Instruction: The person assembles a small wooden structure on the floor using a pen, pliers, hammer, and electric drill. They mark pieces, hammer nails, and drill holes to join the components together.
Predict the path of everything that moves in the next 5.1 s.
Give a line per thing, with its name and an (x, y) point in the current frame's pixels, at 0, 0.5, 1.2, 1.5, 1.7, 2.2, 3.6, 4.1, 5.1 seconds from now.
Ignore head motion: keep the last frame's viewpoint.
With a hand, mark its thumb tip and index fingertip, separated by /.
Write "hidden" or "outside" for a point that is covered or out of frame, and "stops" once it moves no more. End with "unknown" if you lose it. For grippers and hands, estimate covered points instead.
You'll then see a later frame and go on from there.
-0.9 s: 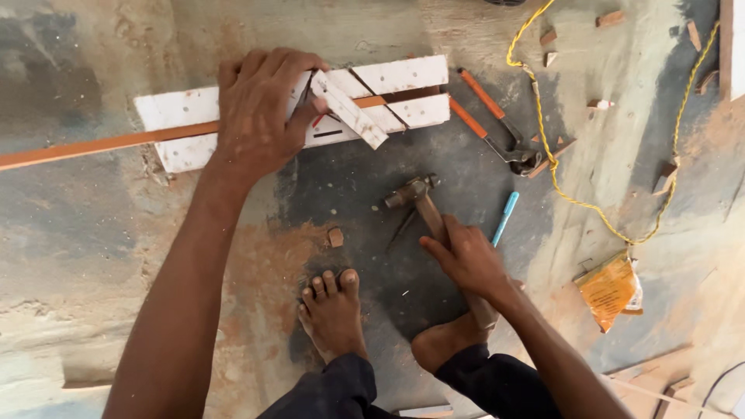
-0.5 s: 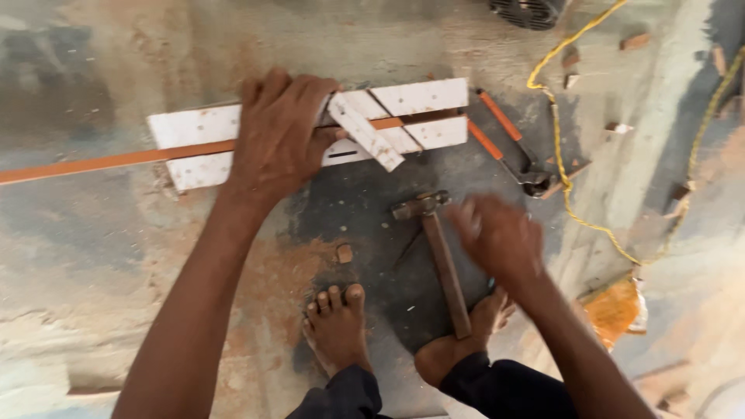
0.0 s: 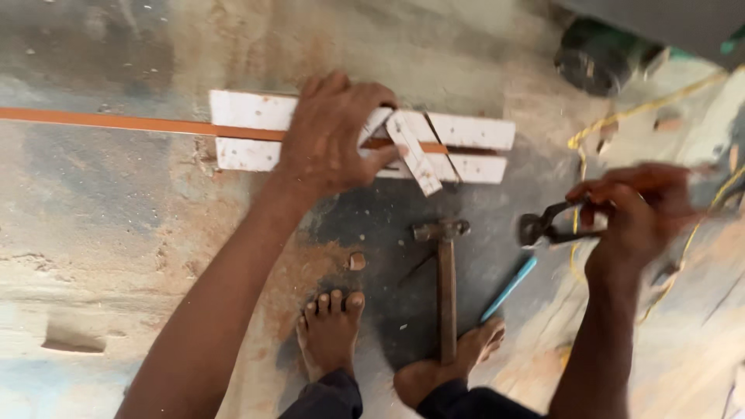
orange-handled pincer pliers: (582, 219) (484, 143) (435, 154) (437, 151) (453, 154) (480, 157) (538, 180) (538, 180) (530, 177)
left hand: (403, 160)/(388, 109) (399, 152)/(384, 103) (395, 167)/(382, 94) (397, 165)/(383, 91) (397, 164)/(381, 91) (400, 168)/(386, 95) (397, 145)/(393, 99) (406, 146)/(393, 105) (401, 169)/(384, 93)
right hand: (607, 190)/(614, 183) (483, 159)/(576, 49) (452, 176)/(496, 74) (518, 161)/(506, 132) (530, 180)/(526, 157) (562, 185)/(559, 159) (404, 173)/(418, 123) (426, 229)/(455, 205) (617, 194)/(619, 141)

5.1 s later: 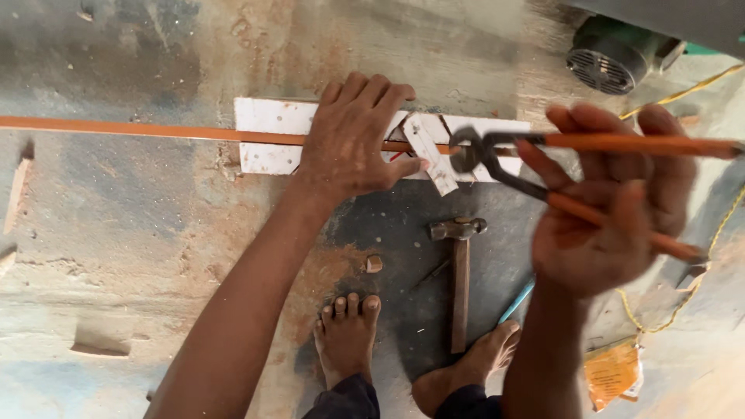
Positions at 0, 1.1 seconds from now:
orange-handled pincer pliers: (553, 170) (505, 154)
right hand: (643, 183)/(643, 131) (630, 188)/(593, 166)

